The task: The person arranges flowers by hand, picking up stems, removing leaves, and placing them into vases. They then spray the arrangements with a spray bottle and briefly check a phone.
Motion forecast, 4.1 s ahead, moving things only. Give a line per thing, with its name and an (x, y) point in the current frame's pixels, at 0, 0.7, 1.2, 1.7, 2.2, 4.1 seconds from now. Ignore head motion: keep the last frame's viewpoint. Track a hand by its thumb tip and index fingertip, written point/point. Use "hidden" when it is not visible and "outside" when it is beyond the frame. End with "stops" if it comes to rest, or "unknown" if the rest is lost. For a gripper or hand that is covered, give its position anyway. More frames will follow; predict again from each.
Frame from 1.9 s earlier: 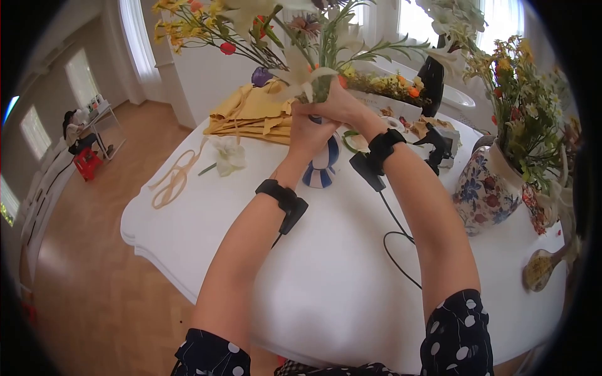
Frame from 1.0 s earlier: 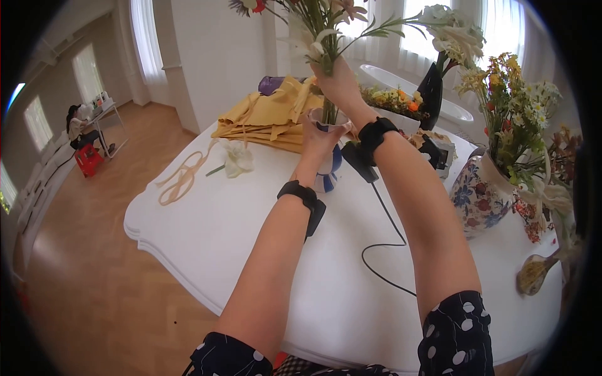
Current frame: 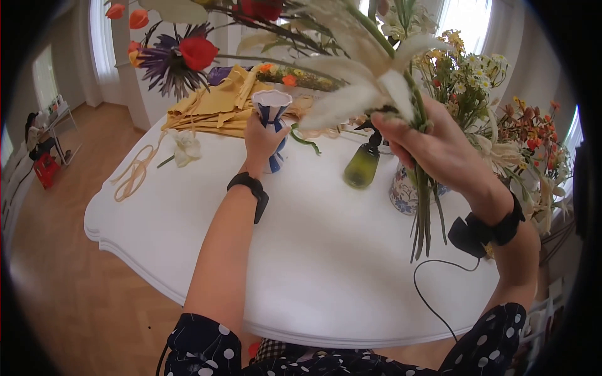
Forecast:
mixed bouquet with white and pink orchids and a purple flower: (362, 61) (355, 131) (283, 168) (266, 189) (292, 191) (274, 188)
pink orchid stem: hidden (397, 84) (295, 127) (268, 159) stops
left hand: (288, 128)/(265, 116) (292, 160)/(279, 148) (293, 211)/(284, 198) (298, 235)/(284, 222) (305, 213)/(299, 207) (442, 107)/(443, 101)
right hand: (376, 117)/(381, 124) (412, 207)/(404, 197) (347, 222)/(347, 207) (313, 225)/(325, 186) (349, 236)/(363, 198) (456, 129)/(453, 107)

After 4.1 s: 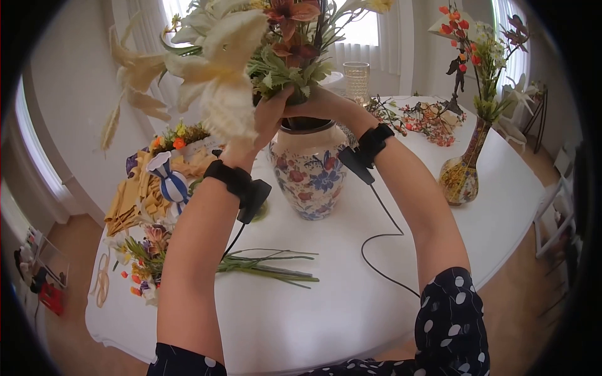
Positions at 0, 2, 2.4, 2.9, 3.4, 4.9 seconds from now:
large bouquet of cream lilies, yellow flowers and red berries: (282, 52) (202, 139) (174, 255) (162, 256) (159, 281) (159, 281)
small bouquet with orange berries and daisies: (484, 66) (484, 66) (484, 66) (484, 66) (484, 66) (510, 66)
left hand: (277, 96)/(281, 86) (258, 283)/(242, 252) (252, 299)/(240, 268) (216, 262)/(206, 241) (238, 278)/(221, 247) (237, 278)/(226, 244)
right hand: (281, 116)/(278, 89) (115, 121)/(136, 111) (222, 267)/(196, 229) (221, 278)/(206, 242) (453, 120)/(470, 116) (509, 43)/(508, 56)

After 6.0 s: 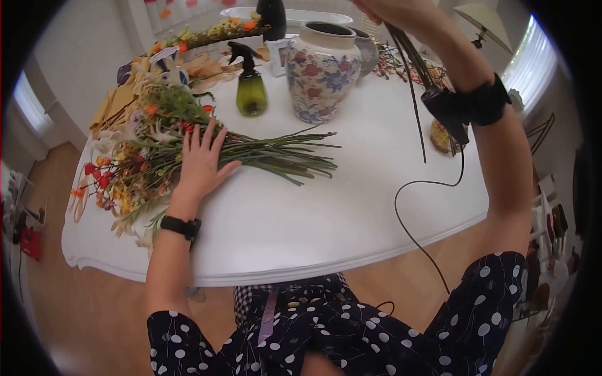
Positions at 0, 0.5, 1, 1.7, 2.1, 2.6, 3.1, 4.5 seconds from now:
small bouquet with orange berries and daisies: (395, 28) (178, 129) (199, 123) (196, 122) (177, 122) (182, 118) (187, 116) (130, 146)
leafy daisy stem: hidden (189, 133) (203, 127) (199, 127) (190, 125) (193, 124) (201, 123) (155, 147)
left hand: (236, 162)/(223, 129) (235, 163)/(216, 140) (236, 163)/(222, 139) (235, 163)/(223, 136) (234, 164)/(221, 135) (235, 163)/(221, 136) (238, 171)/(225, 144) (193, 176)/(182, 166)
right hand: outside (230, 145)/(235, 130) (228, 145)/(242, 128) (229, 143)/(243, 127) (227, 143)/(242, 129) (238, 156)/(241, 127) (242, 155)/(243, 125) (211, 157)/(209, 137)

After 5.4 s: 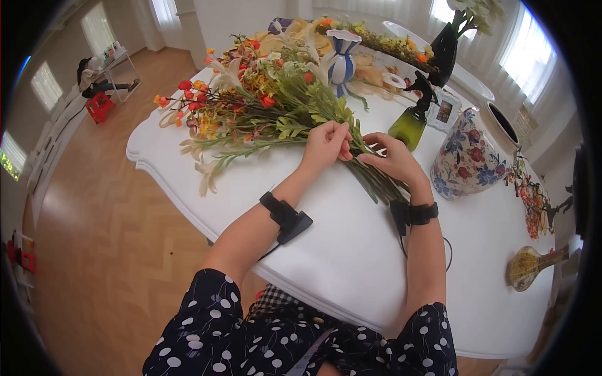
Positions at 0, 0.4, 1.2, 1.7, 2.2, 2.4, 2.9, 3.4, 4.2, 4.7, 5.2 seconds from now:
leafy daisy stem: (306, 99) (315, 99) (300, 110) (260, 82) (302, 38) (312, 24) (328, 28) (339, 41) (345, 80) (336, 74) (328, 68)
pink orchid stem: hidden hidden hidden hidden hidden hidden hidden hidden (326, 115) (340, 118) (352, 78)
left hand: (349, 126)/(349, 142) (338, 128)/(344, 139) (346, 133)/(350, 133) (297, 101)/(313, 100) (334, 121)/(346, 128) (334, 123)/(344, 125) (339, 130)/(348, 124) (338, 128)/(347, 124) (336, 128)/(346, 138) (328, 127)/(336, 140) (328, 128)/(336, 142)
right hand: (362, 157)/(366, 141) (370, 146)/(371, 141) (355, 146)/(353, 145) (345, 157)/(340, 160) (323, 158)/(315, 160) (319, 164)/(312, 164) (323, 168)/(316, 165) (327, 169)/(321, 162) (383, 165)/(385, 158) (378, 151)/(382, 146) (402, 140)/(404, 138)

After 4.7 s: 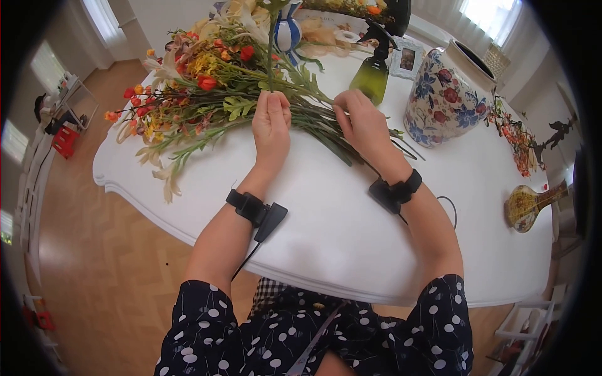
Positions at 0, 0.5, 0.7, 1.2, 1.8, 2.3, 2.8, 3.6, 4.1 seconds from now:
leafy daisy stem: (272, 38) (261, 33) (271, 30) (373, 34) (444, 42) hidden hidden (354, 44) (273, 75)
pink orchid stem: (287, 83) (291, 38) (276, 76) (267, 70) (267, 70) (267, 70) (267, 70) (267, 70) hidden
slender white lily stem: hidden (311, 59) (300, 73) (301, 69) (301, 69) (301, 69) (301, 69) (301, 69) hidden
left hand: (273, 95)/(286, 108) (272, 96)/(285, 109) (277, 98)/(291, 111) (317, 113)/(326, 127) (332, 126)/(341, 131) (331, 125)/(326, 102) (330, 126)/(327, 103) (312, 116)/(320, 121) (303, 107)/(306, 107)
right hand: (337, 109)/(342, 103) (362, 91)/(364, 89) (343, 116)/(347, 111) (338, 100)/(335, 88) (394, 73)/(386, 67) unknown

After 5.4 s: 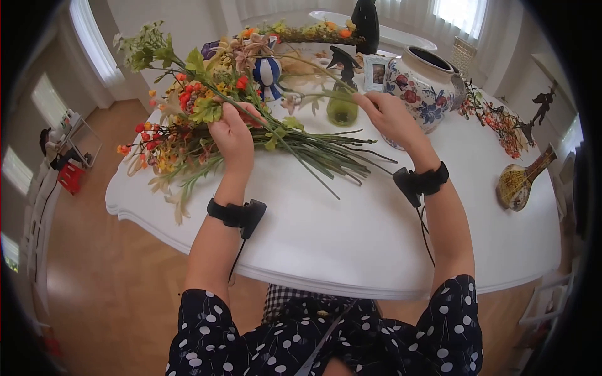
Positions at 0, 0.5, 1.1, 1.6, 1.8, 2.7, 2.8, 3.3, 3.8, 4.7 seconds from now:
leafy daisy stem: (216, 94) (222, 84) (213, 44) (259, 11) (270, 22) (277, 56) (274, 58) (206, 61) (192, 59) (218, 118)
pink orchid stem: (310, 66) (400, 40) (341, 26) outside (328, 7) (335, 35) (337, 37) (335, 46) (381, 23) (374, 49)
slender white lily stem: hidden hidden (312, 64) (317, 48) (325, 58) (331, 76) (329, 76) (280, 76) (258, 54) (297, 76)
left hand: (229, 103)/(250, 111) (231, 100)/(243, 106) (263, 93)/(271, 105) (284, 79)/(290, 80) (291, 90)/(293, 87) (308, 115)/(304, 116) (305, 114)/(302, 117) (261, 103)/(259, 100) (258, 111)/(258, 107) (296, 115)/(296, 113)
right hand: (357, 99)/(360, 102) (411, 80)/(405, 86) (315, 117)/(305, 120) (306, 118)/(303, 121) (306, 121)/(307, 126) (310, 133)/(315, 123) (309, 133)/(315, 124) (331, 112)/(332, 111) (358, 94)/(361, 100) (355, 94)/(356, 97)

